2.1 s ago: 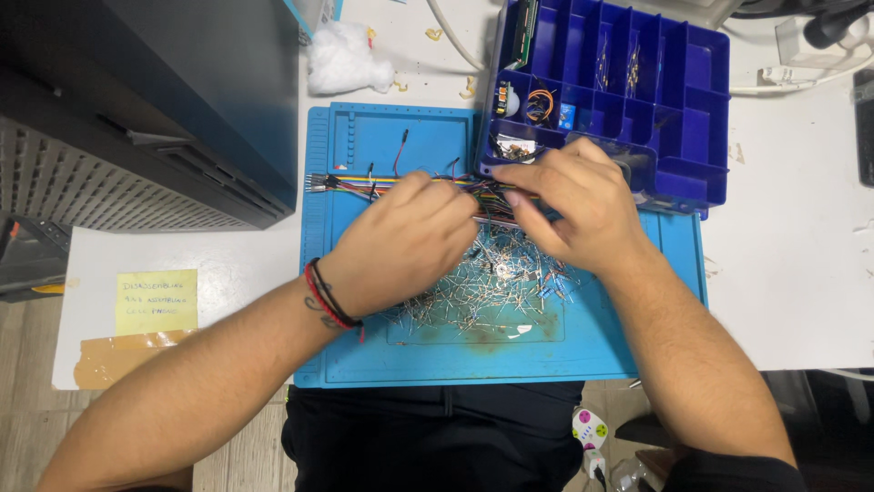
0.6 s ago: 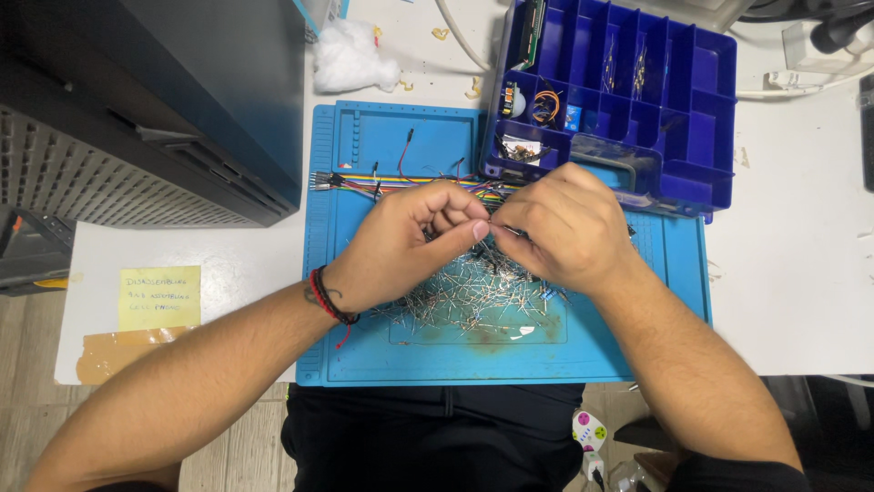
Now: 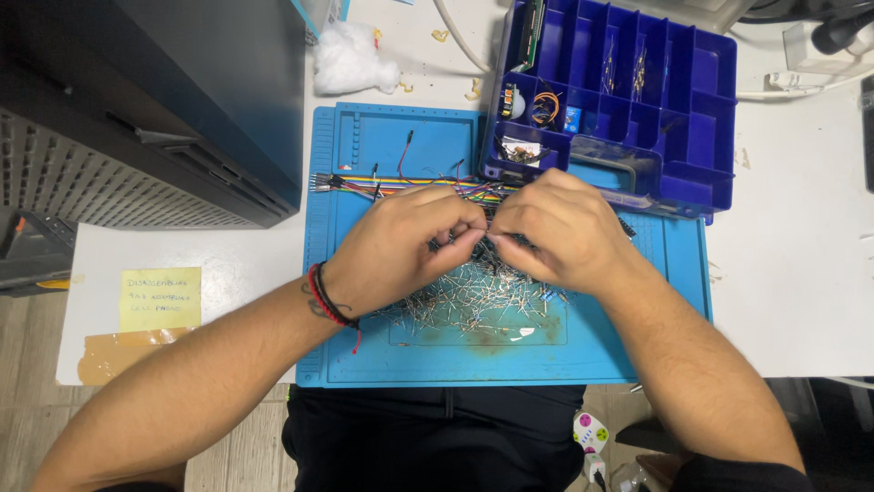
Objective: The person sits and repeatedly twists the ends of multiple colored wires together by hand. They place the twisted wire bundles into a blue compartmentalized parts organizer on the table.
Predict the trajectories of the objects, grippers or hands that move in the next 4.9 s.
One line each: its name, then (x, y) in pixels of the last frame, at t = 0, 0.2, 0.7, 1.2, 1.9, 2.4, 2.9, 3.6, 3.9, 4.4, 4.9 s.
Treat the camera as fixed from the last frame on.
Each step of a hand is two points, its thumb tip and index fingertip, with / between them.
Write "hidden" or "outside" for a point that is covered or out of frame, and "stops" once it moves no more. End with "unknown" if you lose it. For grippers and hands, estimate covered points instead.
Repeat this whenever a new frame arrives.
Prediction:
left hand: (473, 229)/(485, 228) (475, 227)/(491, 215) (477, 229)/(493, 224) (474, 223)/(485, 215) (479, 229)/(477, 226) (472, 223)/(477, 222) (482, 230)/(489, 206) (474, 226)/(478, 223) (478, 223)/(482, 216) stops
right hand: (486, 234)/(493, 230) (490, 232)/(497, 233) (491, 230)/(492, 229) (492, 231)/(498, 226) (487, 237)/(492, 239) (494, 230)/(496, 234) (495, 217)/(504, 216) (483, 228)/(493, 217) (484, 229)/(497, 224) (499, 216)/(502, 214) (499, 219)/(498, 219)

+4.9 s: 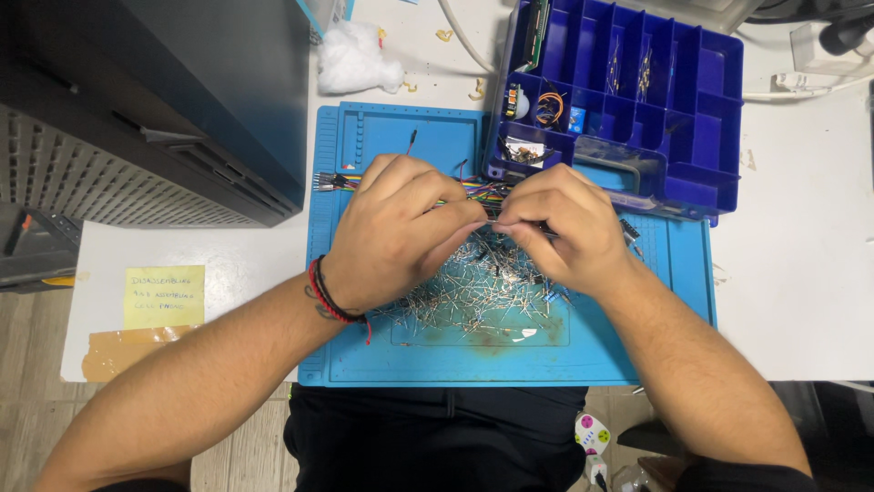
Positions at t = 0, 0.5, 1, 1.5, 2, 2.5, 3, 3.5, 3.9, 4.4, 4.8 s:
small resistor with wire leads: (493, 223) (491, 223) (655, 81) hidden hidden hidden hidden hidden hidden hidden hidden
small resistor with wire leads: hidden hidden hidden hidden (477, 238) (481, 232) (491, 221) (485, 226) (487, 215) (482, 222) (475, 212)
left hand: (475, 217)/(487, 211) (477, 213)/(483, 210) (482, 217)/(477, 195) (457, 235)/(456, 227) (452, 256)/(449, 250) (472, 233)/(469, 231) (484, 230)/(483, 221) (478, 226)/(478, 226) (475, 215)/(480, 210) (474, 222)/(479, 222) (465, 209)/(472, 212)
right hand: (501, 220)/(500, 220) (496, 224)/(497, 222) (665, 87)/(663, 87) (679, 96)/(752, 13) (554, 163)/(552, 134) (487, 235)/(490, 211) (488, 226)/(502, 218) (493, 221)/(496, 221) (489, 217)/(496, 209) (492, 215)/(488, 216) (554, 183)/(552, 179)

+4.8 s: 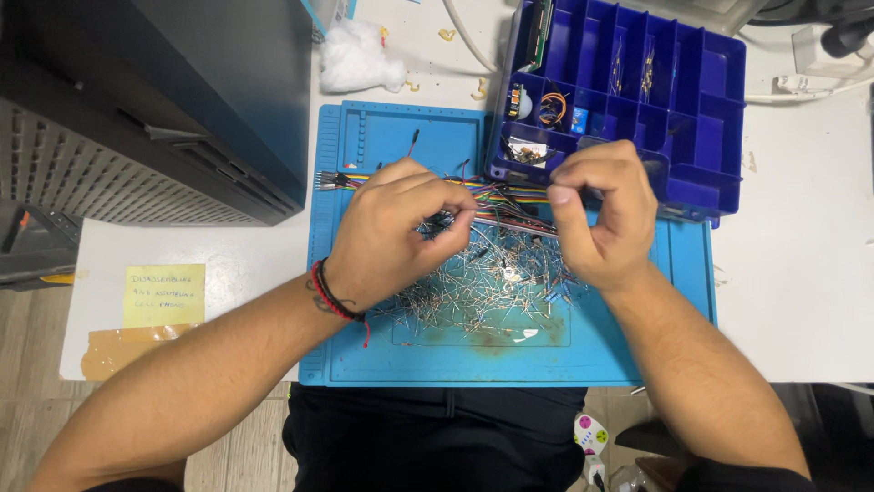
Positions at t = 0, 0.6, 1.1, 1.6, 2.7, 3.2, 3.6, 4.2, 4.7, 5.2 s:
small resistor with wire leads: (478, 212) (491, 219) (493, 224) (492, 223) (491, 226) (491, 217) (493, 238) (493, 220) stops
left hand: (469, 209)/(475, 212) (478, 221)/(487, 219) (486, 233)/(489, 231) (484, 229)/(490, 222) (480, 222)/(485, 220) (479, 220)/(487, 215) (489, 236)/(497, 232) (480, 220)/(489, 214) (476, 213)/(480, 204) (476, 208)/(485, 206)
right hand: (558, 183)/(556, 179) (501, 215)/(500, 211) (496, 220)/(499, 217) (502, 216)/(501, 217) (488, 225)/(498, 226) (494, 215)/(502, 218) (472, 234)/(486, 237) (493, 222)/(497, 218) (490, 213)/(491, 212) (500, 211)/(498, 213)

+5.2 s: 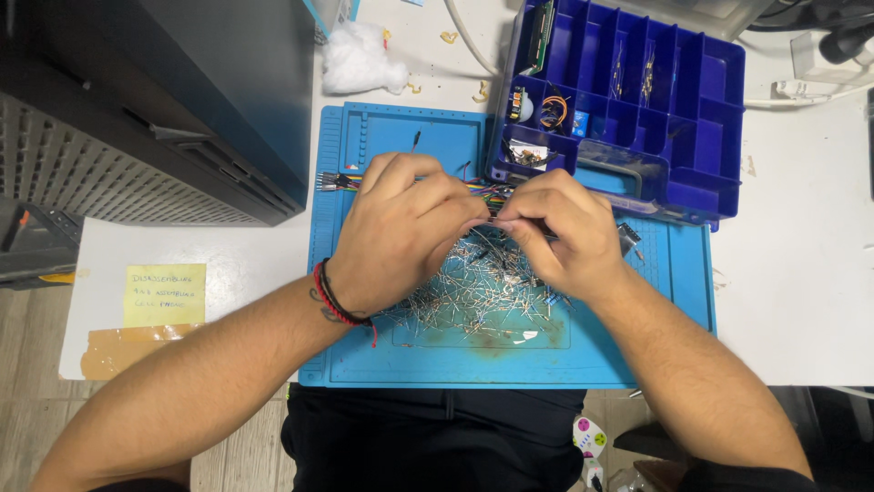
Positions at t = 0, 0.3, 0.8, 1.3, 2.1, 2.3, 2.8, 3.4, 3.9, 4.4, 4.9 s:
small resistor with wire leads: (493, 219) (492, 216) (489, 221) (494, 214) (672, 80) hidden hidden hidden hidden hidden hidden
left hand: (478, 210)/(487, 207) (476, 207)/(484, 205) (479, 209)/(486, 208) (475, 207)/(483, 204) (488, 222)/(484, 205) (492, 227)/(482, 218) (465, 258)/(473, 240) (460, 256)/(452, 248) (464, 253)/(455, 248) (477, 235)/(465, 239) (473, 222)/(474, 223)
right hand: (502, 213)/(500, 214) (496, 218)/(498, 212) (494, 218)/(493, 216) (501, 213)/(502, 212) (687, 100)/(691, 104) (688, 83)/(693, 70) (655, 112)/(689, 124) (551, 176)/(551, 168) (520, 206)/(520, 203) (487, 238)/(491, 226) (499, 218)/(494, 218)

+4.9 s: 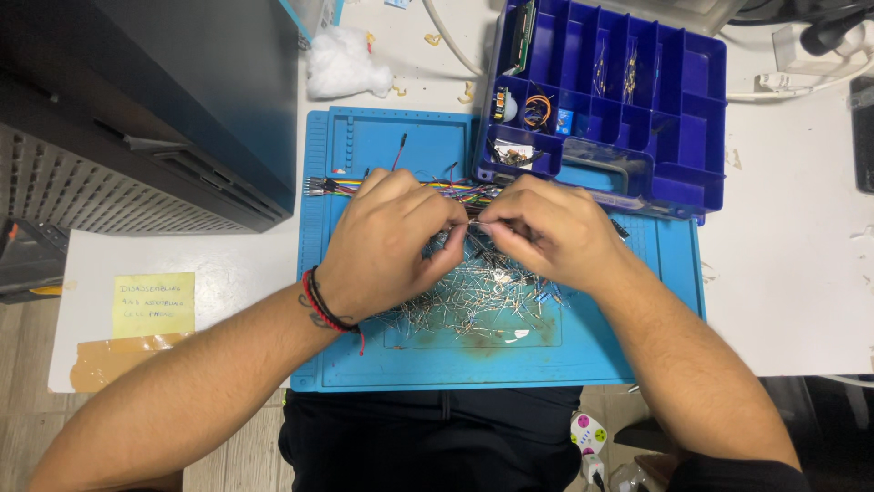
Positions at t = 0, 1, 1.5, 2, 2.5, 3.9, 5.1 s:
left hand: (458, 224)/(459, 225) (470, 227)/(470, 230) (472, 231)/(474, 234) (468, 229)/(473, 229) (467, 225)/(475, 220) (465, 222)/(474, 211) (463, 216)/(470, 212)

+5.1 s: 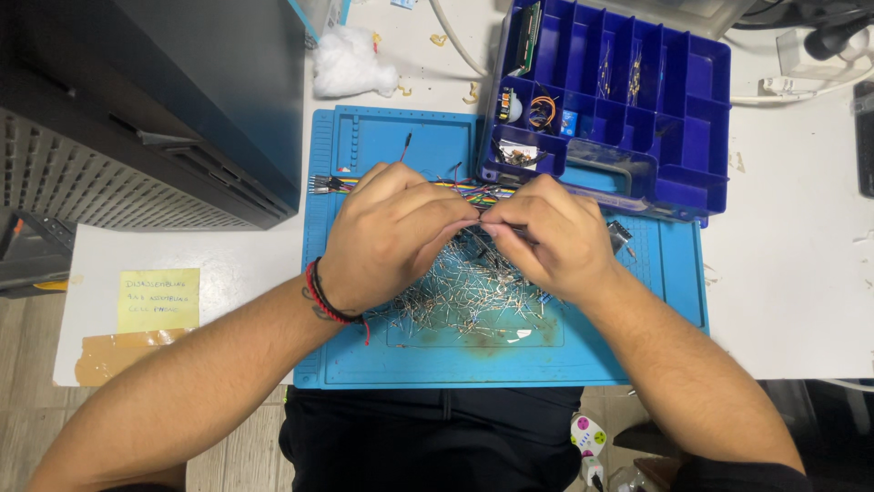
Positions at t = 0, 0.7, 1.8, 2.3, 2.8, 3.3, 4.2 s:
small resistor with wire leads: hidden hidden hidden (469, 229) (482, 220) (480, 219) (481, 212)
left hand: (468, 216)/(475, 212) (470, 211)/(473, 216) (449, 263)/(443, 243) (451, 245)/(454, 239) (471, 223)/(475, 216) (468, 221)/(477, 211) (465, 214)/(471, 204)
right hand: (485, 220)/(484, 219) (499, 202)/(489, 201) (603, 127)/(593, 122) (496, 211)/(489, 202) (485, 221)/(484, 214) (486, 216)/(490, 215) (492, 206)/(494, 206)

